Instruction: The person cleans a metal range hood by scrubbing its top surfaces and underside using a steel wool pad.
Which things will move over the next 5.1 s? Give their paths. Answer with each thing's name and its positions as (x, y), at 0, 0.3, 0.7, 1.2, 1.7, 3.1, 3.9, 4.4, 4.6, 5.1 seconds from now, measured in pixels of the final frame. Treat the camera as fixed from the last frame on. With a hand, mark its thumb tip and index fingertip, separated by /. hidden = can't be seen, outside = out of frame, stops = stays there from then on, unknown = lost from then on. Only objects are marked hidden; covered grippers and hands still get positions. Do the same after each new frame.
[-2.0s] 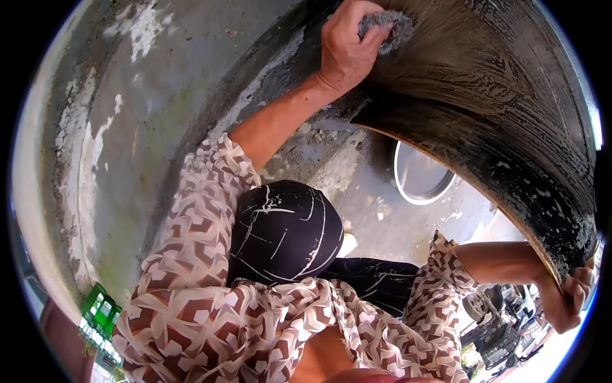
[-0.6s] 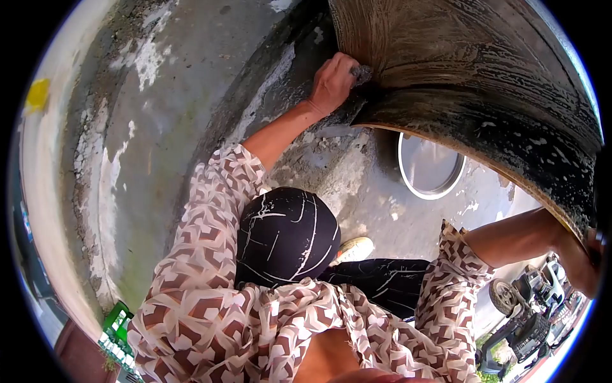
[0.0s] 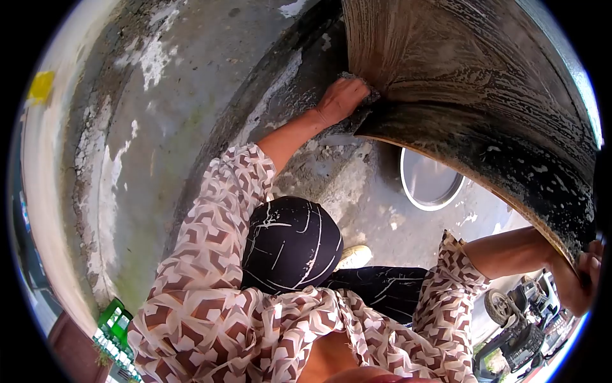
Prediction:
grey steel wool pad: (361, 88) outside (368, 87) (383, 70) (378, 49) outside outside outside outside outside
left hand: (358, 94)/(367, 89) outside (369, 98)/(375, 96) (375, 68)/(380, 63) (372, 52)/(367, 39) (358, 0)/outside outside outside outside outside

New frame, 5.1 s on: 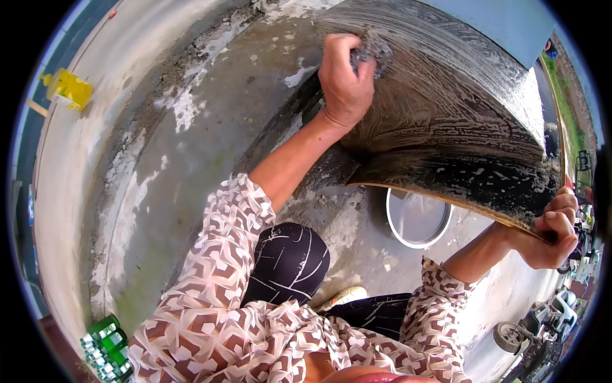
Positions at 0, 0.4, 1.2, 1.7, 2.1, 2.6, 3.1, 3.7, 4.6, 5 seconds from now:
grey steel wool pad: (371, 56) (355, 51) (471, 108) (460, 106) (373, 106) (427, 120) (405, 135) (351, 139) (323, 98) (320, 63)
left hand: (367, 55)/(356, 41) (352, 52)/(341, 39) (463, 113)/(469, 105) (453, 107)/(457, 96) (373, 110)/(371, 97) (418, 120)/(425, 115) (398, 139)/(402, 129) (354, 135)/(352, 126) (305, 89)/(324, 80) (320, 65)/(305, 42)
right hand: (555, 238)/(574, 229) (567, 228)/(552, 216) (568, 229)/(552, 218) (566, 219)/(556, 215) (528, 216)/(554, 210) (524, 233)/(557, 215) (527, 230)/(554, 213) (551, 208)/(553, 202) (555, 202)/(547, 194) (538, 213)/(551, 202)

